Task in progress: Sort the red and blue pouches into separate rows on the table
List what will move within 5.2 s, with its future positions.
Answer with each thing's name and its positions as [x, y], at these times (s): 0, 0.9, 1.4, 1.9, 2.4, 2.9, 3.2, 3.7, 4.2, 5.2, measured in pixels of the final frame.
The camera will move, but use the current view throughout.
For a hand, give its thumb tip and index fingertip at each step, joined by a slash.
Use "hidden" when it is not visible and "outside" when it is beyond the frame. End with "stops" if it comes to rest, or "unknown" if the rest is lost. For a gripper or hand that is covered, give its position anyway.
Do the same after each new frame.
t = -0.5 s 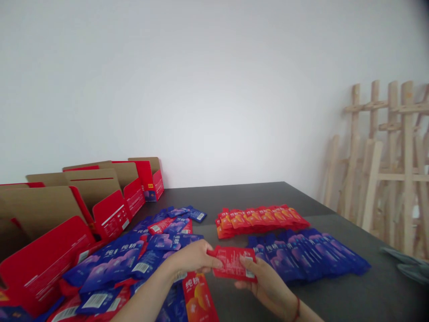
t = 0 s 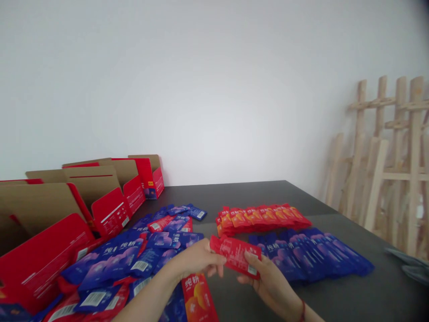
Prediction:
red pouch: [237, 256] [210, 226] [214, 222] [214, 224] stops
blue pouch: hidden hidden [196, 242] [196, 242] [190, 244] [196, 245] [217, 278] [239, 296] [256, 269] [249, 264]
left hand: [230, 262]/[223, 277] [205, 241]/[205, 253] [190, 235]/[193, 242] [187, 231]/[193, 237] [186, 230]/[191, 235] [194, 225]/[195, 231] [212, 258]/[209, 251] [226, 276]/[219, 281] [213, 272]/[210, 280] [215, 257]/[214, 267]
right hand: [244, 252]/[235, 252] [209, 235]/[205, 226] [211, 240]/[209, 229] [211, 242]/[209, 231] [197, 256]/[192, 234] [208, 245]/[201, 243] [230, 268]/[219, 272] [241, 290]/[232, 283] [268, 275]/[252, 251] [241, 298]/[231, 266]

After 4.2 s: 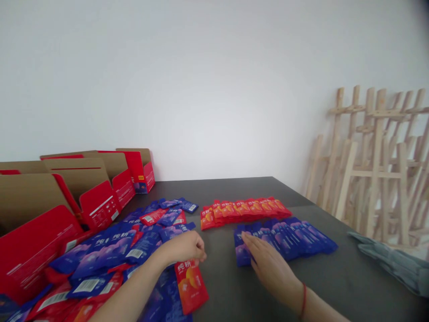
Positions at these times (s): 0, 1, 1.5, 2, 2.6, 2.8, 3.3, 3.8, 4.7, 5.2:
blue pouch: [243, 250] [236, 244] stops
red pouch: [191, 285] [191, 285] [189, 273] [215, 265] [221, 257] [219, 258] [219, 254] [200, 215] [203, 212] [199, 217]
left hand: [204, 258]/[201, 265] [206, 245]/[205, 254] [204, 242]/[205, 250] [210, 249]/[205, 252] [211, 245]/[202, 249] [209, 248]/[201, 251] [200, 244]/[194, 247] [190, 221]/[189, 228] [190, 219]/[189, 227] [186, 213]/[185, 220]
right hand: [253, 257]/[239, 238] [229, 278]/[221, 252] [189, 313]/[184, 274] [221, 261]/[211, 252] [231, 254]/[222, 250] [229, 256]/[222, 253] [225, 249]/[217, 250] [200, 222]/[197, 214] [196, 229]/[198, 219] [178, 234]/[178, 232]

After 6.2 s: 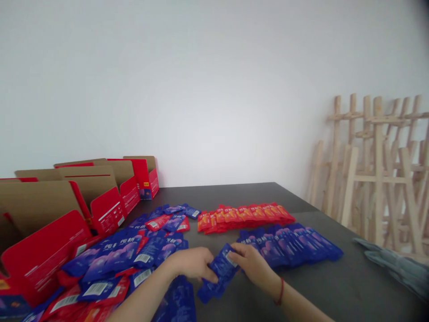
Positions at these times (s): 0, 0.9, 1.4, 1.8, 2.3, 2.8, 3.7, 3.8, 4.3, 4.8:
blue pouch: [220, 272] [226, 260] [236, 246] [237, 252] [233, 248] stops
blue pouch: [177, 262] [177, 262] [177, 262] [177, 262] [177, 262] [178, 261] [213, 262] [216, 263] [218, 269] [221, 263]
left hand: [214, 284]/[212, 286] [208, 280]/[204, 287] [209, 254]/[208, 265] [207, 248]/[208, 259] [201, 232]/[203, 241] [204, 233]/[206, 241] [207, 257]/[201, 256] [210, 257]/[203, 256] [212, 261]/[206, 261] unknown
right hand: [228, 257]/[228, 263] [234, 253]/[232, 261] [241, 263]/[231, 252] [235, 280]/[231, 258] [190, 282]/[190, 256] [188, 269]/[188, 259] [224, 262]/[220, 264] [224, 265]/[222, 259] [233, 282]/[215, 266] [234, 272]/[224, 257]

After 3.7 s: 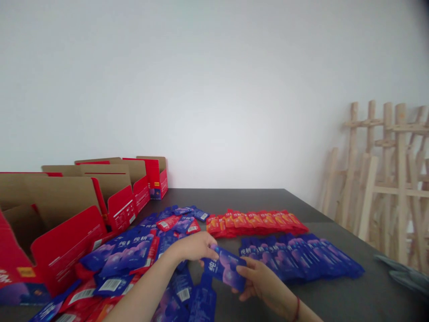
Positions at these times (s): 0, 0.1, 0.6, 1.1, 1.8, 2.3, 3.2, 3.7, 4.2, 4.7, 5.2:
blue pouch: [227, 267] [229, 268] [233, 275] [235, 269] [249, 263] [240, 260] [241, 261] [241, 261] [241, 261] [241, 261] hidden
blue pouch: hidden hidden hidden hidden hidden [197, 260] [199, 249] [196, 257] [198, 250] [203, 257] [220, 258]
right hand: [235, 268]/[230, 270] [236, 271]/[232, 264] [245, 290]/[227, 271] [246, 280]/[236, 262] [258, 270]/[241, 255] [235, 287]/[234, 259] [245, 305]/[236, 271] [197, 282]/[197, 252] [199, 267]/[196, 255] [217, 267]/[205, 256] [234, 250]/[223, 256]

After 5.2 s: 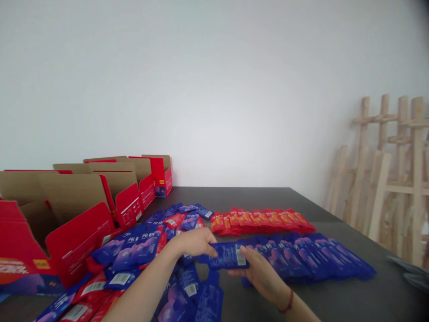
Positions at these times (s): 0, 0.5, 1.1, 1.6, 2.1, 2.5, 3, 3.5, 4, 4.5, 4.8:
blue pouch: [226, 256] [231, 254] [248, 264] [246, 265] stops
blue pouch: hidden hidden hidden hidden [204, 243] [203, 244] [209, 239] [227, 250] [223, 247] [235, 249] [247, 250]
left hand: [215, 257]/[213, 260] [221, 266]/[210, 270] [213, 252]/[211, 259] [215, 248]/[211, 256] [200, 249]/[197, 241] [198, 262]/[198, 240] [205, 232]/[204, 238] [227, 238]/[222, 242] [228, 226]/[226, 228] [228, 234]/[228, 237] [236, 260]/[235, 265]
right hand: [240, 248]/[229, 253] [238, 253]/[230, 249] [261, 262]/[244, 248] [248, 280]/[241, 260] [247, 297]/[244, 258] [251, 298]/[245, 259] [222, 256]/[220, 238] [227, 244]/[223, 241] [228, 277]/[229, 241] [251, 254]/[237, 244] [255, 243]/[248, 246]

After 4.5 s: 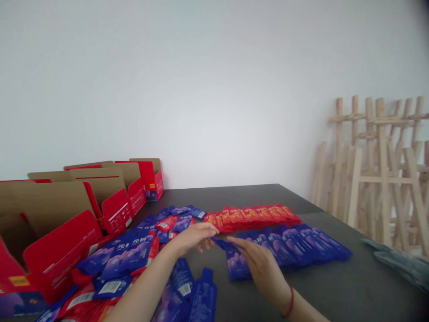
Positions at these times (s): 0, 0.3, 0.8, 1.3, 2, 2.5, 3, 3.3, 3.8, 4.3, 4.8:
blue pouch: [226, 245] [237, 245] [268, 231] [256, 249] [252, 253] [252, 253] [252, 253] hidden hidden hidden hidden
blue pouch: [203, 300] [203, 300] [203, 300] [203, 300] [203, 300] [201, 302] [218, 275] [228, 259] [227, 259] [227, 260] [226, 275]
left hand: [219, 231]/[220, 235] [228, 256]/[228, 261] [221, 251]/[222, 258] [217, 248]/[217, 255] [213, 240]/[212, 247] [214, 242]/[212, 251] [220, 246]/[216, 257] [222, 264]/[219, 262] [221, 257]/[215, 255] [221, 265]/[210, 267] [221, 273]/[214, 275]
right hand: [242, 249]/[228, 241] [245, 238]/[239, 241] [269, 233]/[257, 226] [262, 267]/[247, 256] [253, 280]/[244, 253] outside/[186, 301] unknown

